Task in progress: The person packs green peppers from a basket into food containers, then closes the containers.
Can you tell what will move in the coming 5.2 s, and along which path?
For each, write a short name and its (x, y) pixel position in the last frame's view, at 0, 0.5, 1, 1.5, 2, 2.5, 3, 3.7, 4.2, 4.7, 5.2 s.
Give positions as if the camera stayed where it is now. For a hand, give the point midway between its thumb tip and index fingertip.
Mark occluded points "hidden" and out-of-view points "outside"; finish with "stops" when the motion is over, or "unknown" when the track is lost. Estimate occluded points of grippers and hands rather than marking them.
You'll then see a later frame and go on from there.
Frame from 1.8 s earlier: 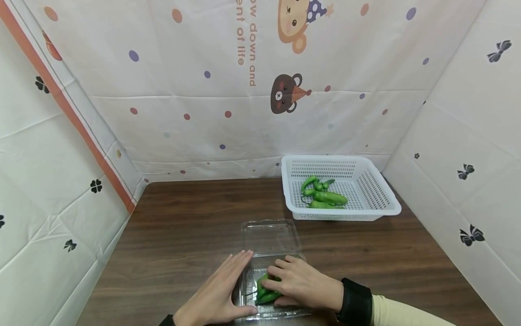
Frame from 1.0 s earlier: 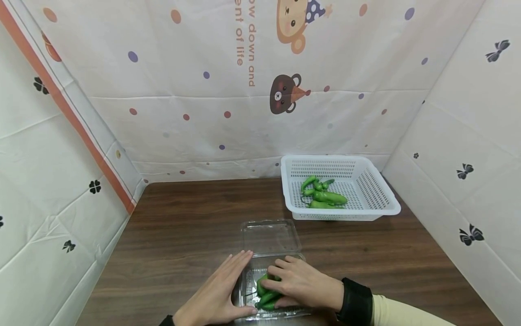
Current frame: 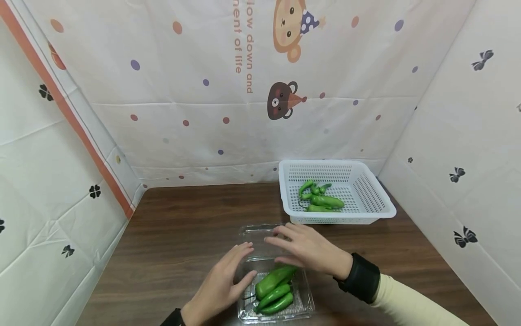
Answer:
pair of green peppers: (320, 189) (320, 189) (320, 189) (320, 189) (320, 189) (320, 189) (316, 191) (313, 191) stops
left hand: (256, 264) (266, 252) (273, 249) (282, 247) (282, 247) (280, 248) (277, 249) (274, 250) stops
right hand: (271, 254) (293, 215) (315, 193) (327, 186) (326, 194) (324, 195) (323, 196) (322, 196) (315, 192) stops

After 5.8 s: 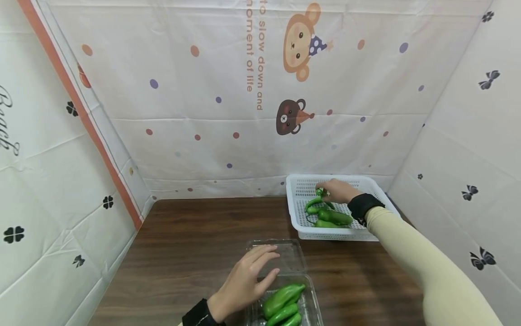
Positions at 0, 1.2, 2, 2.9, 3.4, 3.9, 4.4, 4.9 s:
pair of green peppers: (323, 195) (327, 191) (318, 216) (299, 257) (293, 266) (282, 283) (271, 286) (266, 288)
left hand: (281, 267) (281, 258) (280, 254) (271, 269) (267, 279) (263, 291) (261, 292) (260, 299)
right hand: (321, 197) (329, 187) (320, 215) (297, 258) (291, 272) (287, 291) (278, 293) (271, 294)

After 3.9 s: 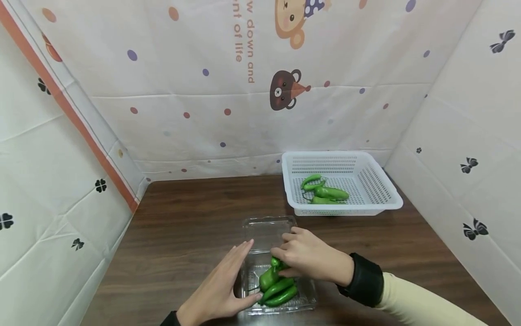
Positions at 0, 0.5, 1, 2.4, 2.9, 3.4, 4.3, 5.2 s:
pair of green peppers: (277, 264) (267, 268) (262, 269) (266, 270) (276, 271) stops
left hand: (258, 272) (256, 274) (255, 281) (260, 270) (276, 246) (289, 228) (296, 196) (299, 193)
right hand: (282, 272) (274, 274) (267, 275) (269, 272) (277, 247) (292, 218) (316, 179) (320, 181)

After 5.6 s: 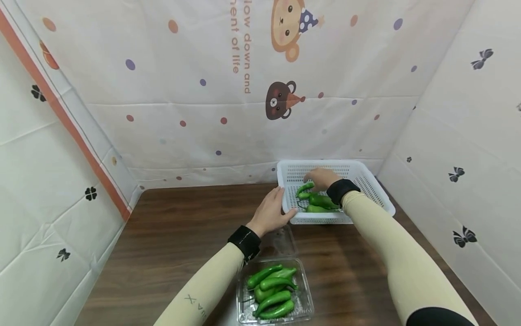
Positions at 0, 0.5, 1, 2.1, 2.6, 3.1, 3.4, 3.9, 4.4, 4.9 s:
small curved green pepper: (304, 187) (303, 188) (303, 189) (308, 188) (310, 184) (313, 182) stops
thin pointed green pepper: (304, 196) (304, 196) (304, 196) (303, 192) (305, 187) (307, 184) (306, 181) (307, 181) stops

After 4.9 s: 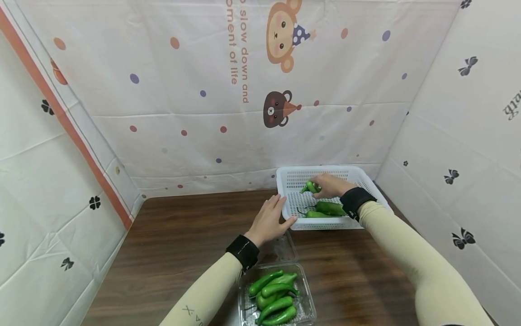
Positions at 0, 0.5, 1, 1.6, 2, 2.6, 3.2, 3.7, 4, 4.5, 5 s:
small curved green pepper: (313, 187) (311, 190) (313, 190) (309, 190) (305, 194) (302, 199) (300, 208) (296, 221) (289, 233) (284, 252) (272, 273)
thin pointed green pepper: (307, 188) (300, 199) stops
right hand: (315, 195) (316, 198) (317, 199) (312, 199) (309, 204) (306, 207) (304, 215) (302, 227) (296, 240) (290, 259) (279, 281)

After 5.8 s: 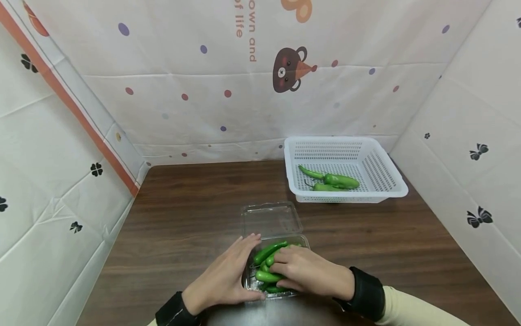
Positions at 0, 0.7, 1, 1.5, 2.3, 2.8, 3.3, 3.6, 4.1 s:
small curved green pepper: (269, 277) (268, 282) (270, 286) (271, 287) (276, 287) stops
left hand: (265, 270) (262, 273) (262, 274) (262, 275) (283, 237) (298, 209) (305, 195) (304, 190) (303, 187)
right hand: (275, 285) (272, 291) (272, 289) (274, 289) (290, 241) (312, 192) (327, 171) (333, 170) (339, 174)

